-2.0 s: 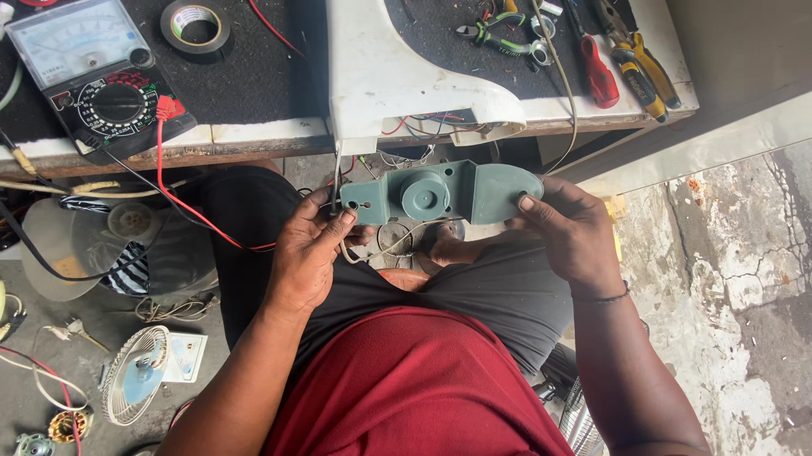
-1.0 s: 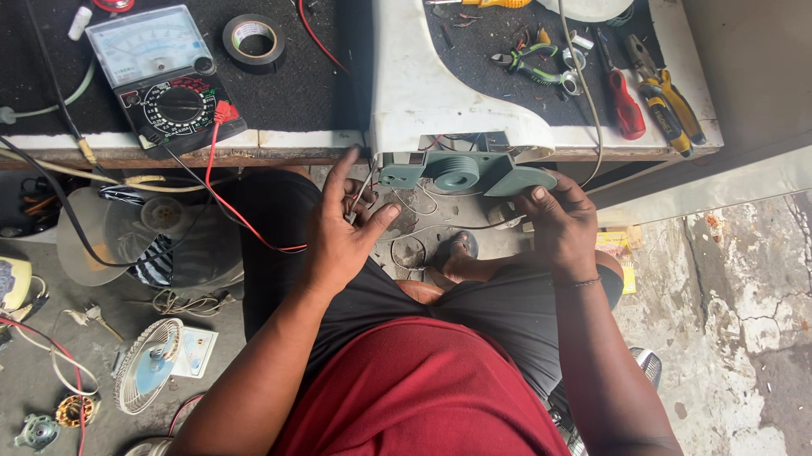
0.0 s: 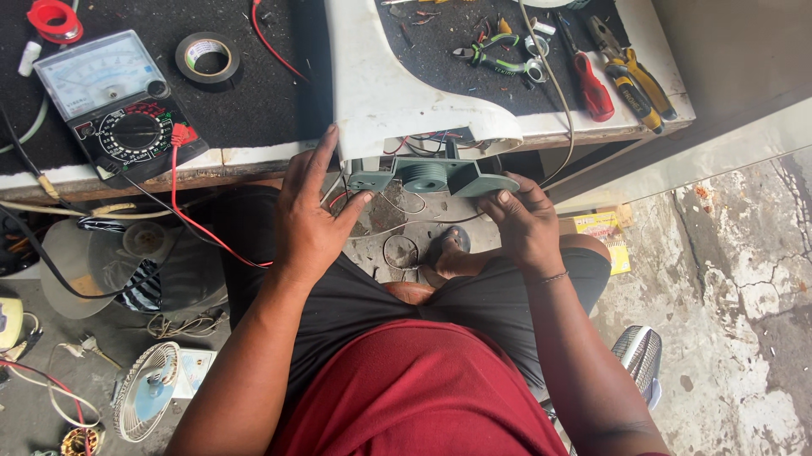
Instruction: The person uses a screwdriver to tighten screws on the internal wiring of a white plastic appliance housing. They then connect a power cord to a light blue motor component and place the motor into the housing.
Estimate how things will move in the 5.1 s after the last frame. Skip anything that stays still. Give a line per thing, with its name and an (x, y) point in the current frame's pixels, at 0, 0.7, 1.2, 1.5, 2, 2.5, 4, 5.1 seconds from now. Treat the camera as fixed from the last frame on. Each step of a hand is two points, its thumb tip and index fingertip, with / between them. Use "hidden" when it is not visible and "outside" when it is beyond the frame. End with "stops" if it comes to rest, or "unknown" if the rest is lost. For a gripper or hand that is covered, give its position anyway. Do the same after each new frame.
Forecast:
gray-green plastic cover plate: (428, 177) (435, 168) (441, 158) (446, 157) (448, 139) (449, 74) (526, 4) (497, 17)
white plastic fan housing: (386, 86) (386, 86) (386, 86) (394, 80) (396, 66) outside (460, 9) outside
gray-white power cord: (332, 190) (332, 190) (332, 190) (332, 190) (332, 190) (332, 190) (332, 190) outside
left hand: (370, 193)/(334, 125) (373, 192)/(340, 109) (383, 182)/(360, 93) (392, 190)/(373, 84) (403, 163)/(377, 71) (384, 104)/(356, 26) unknown
right hand: (497, 192)/(502, 173) (509, 179)/(515, 161) (517, 163)/(523, 145) (521, 158)/(526, 141) (526, 141)/(534, 124) (565, 84)/(575, 71) (512, 154)/(507, 162) (480, 165)/(477, 162)

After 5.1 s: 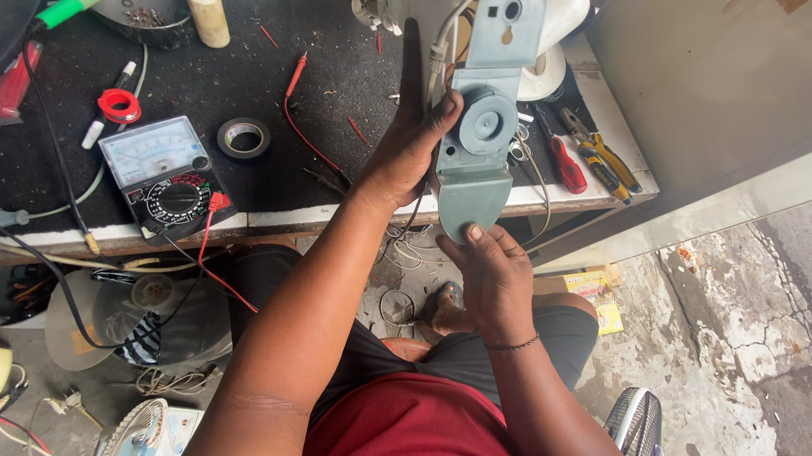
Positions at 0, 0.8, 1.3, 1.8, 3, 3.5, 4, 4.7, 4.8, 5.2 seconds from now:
gray-green plastic cover plate: (485, 122) (491, 88) (493, 88) (508, 104) (502, 127) (507, 125) (495, 123) (521, 125) (530, 128) (536, 125)
white plastic fan housing: (429, 70) (425, 48) (436, 28) (450, 3) (448, 89) (455, 97) (451, 80) (469, 70) (473, 71) (478, 73)
gray-white power cord: (436, 57) (434, 19) (451, 2) (456, 14) outside (458, 7) (439, 2) (486, 5) (492, 8) (501, 3)
left hand: (455, 95)/(415, 23) (459, 51)/outside (454, 41)/outside (456, 40)/(433, 5) outside (476, 26)/outside outside outside outside outside
right hand: (474, 231)/(471, 228) (507, 213)/(510, 212) (458, 110)/(517, 42) (466, 134)/(522, 64) (463, 167)/(512, 93) (467, 163)/(515, 89) (450, 160)/(501, 91) (478, 156)/(533, 105) (484, 154)/(538, 106) (494, 151)/(545, 105)

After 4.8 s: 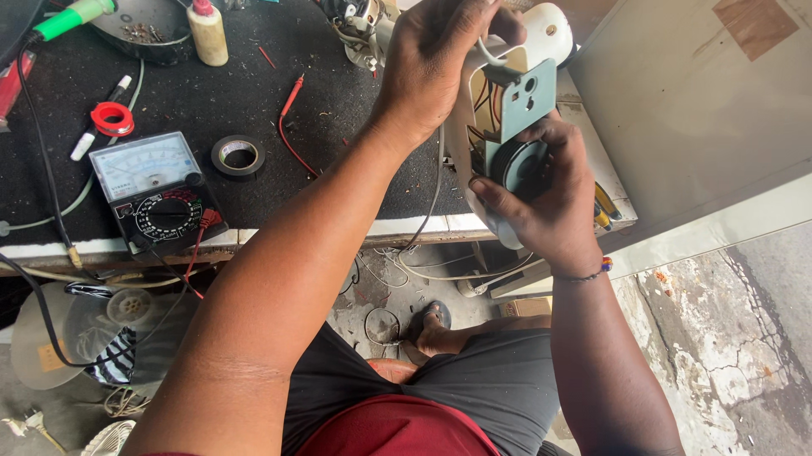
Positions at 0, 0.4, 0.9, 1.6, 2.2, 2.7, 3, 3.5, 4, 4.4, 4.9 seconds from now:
gray-green plastic cover plate: (519, 162) (525, 160) (525, 160) (534, 152) (527, 147) (527, 121) (529, 109) (523, 107) (515, 108) (485, 120) (492, 123)
white plastic fan housing: (467, 108) (472, 110) (477, 129) (488, 132) (480, 131) (476, 119) (472, 96) (444, 65) (440, 65) (421, 75) (425, 83)
gray-white power cord: (487, 56) (498, 52) (505, 52) (446, 190) (452, 189) (418, 197) (400, 201) (374, 208) stops
left hand: outside/(484, 38) (489, 4)/(500, 34) outside/(524, 27) outside/(506, 23) outside/(494, 35) unknown
right hand: (476, 184)/(527, 142) (485, 182)/(533, 142) (485, 182)/(532, 140) (496, 174)/(543, 132) (487, 173)/(530, 128) (466, 161)/(531, 97) (481, 141)/(534, 84) (477, 139)/(527, 82) (473, 141)/(520, 85) (447, 156)/(486, 98) (461, 152)/(478, 89)

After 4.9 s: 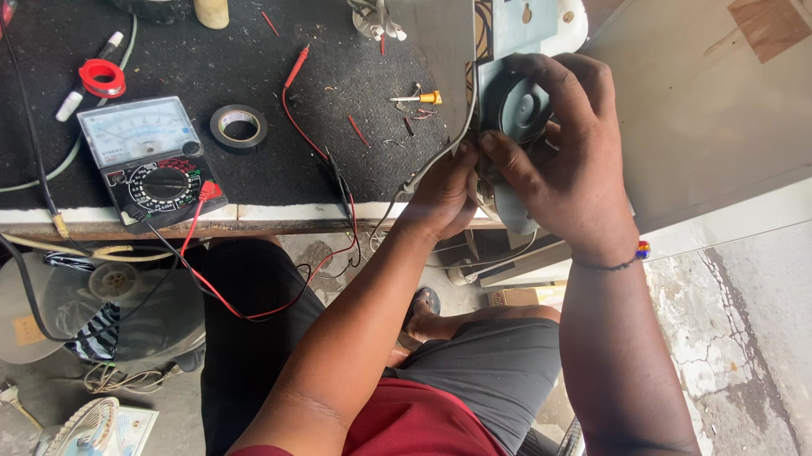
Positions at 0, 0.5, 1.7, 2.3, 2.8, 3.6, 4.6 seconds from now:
gray-green plastic cover plate: (518, 104) (512, 99) (506, 108) (503, 116) (498, 122) (523, 43) (524, 124)
white plastic fan housing: (450, 57) (449, 47) (449, 52) (445, 46) (438, 46) (425, 26) (450, 45)
gray-white power cord: (411, 185) (411, 185) (411, 185) (411, 185) (411, 185) (411, 185) (420, 101)
left hand: (470, 143)/(504, 126) (452, 120)/(505, 109) (452, 121)/(500, 107) (462, 144)/(486, 133) (484, 153)/(468, 111) (507, 161)/(489, 103) (510, 153)/(497, 104)
right hand: (490, 132)/(514, 64) (480, 132)/(540, 58) (473, 140)/(528, 64) (468, 148)/(524, 75) (488, 152)/(521, 78) (435, 125)/(449, 122) (484, 16)/(491, 15)

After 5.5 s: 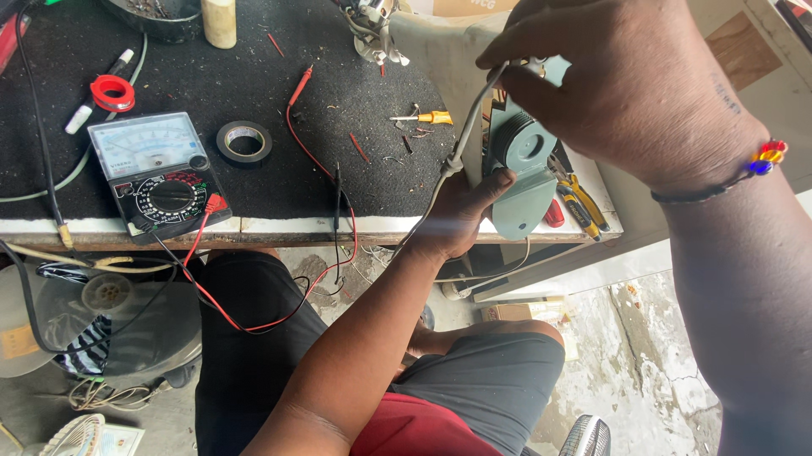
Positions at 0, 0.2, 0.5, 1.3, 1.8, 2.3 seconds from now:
gray-green plastic cover plate: (524, 144) (523, 143) (524, 141) (513, 141) (506, 152) (494, 153)
white plastic fan housing: (457, 70) (456, 68) (456, 67) (450, 63) (446, 66) (439, 65)
gray-white power cord: (453, 163) (447, 131) (480, 128) (444, 162) stops
left hand: (510, 173)/(509, 144) (507, 175)/(494, 129) (506, 173)/(497, 130) (499, 172)/(502, 137) (486, 180)/(480, 137) (487, 196)/(450, 144)
right hand: (504, 68)/(487, 63) (508, 45)/(506, 38) (515, 29)/(516, 33) (514, 67)/(504, 7) (495, 121)/(491, 22) (480, 122)/(482, 37)

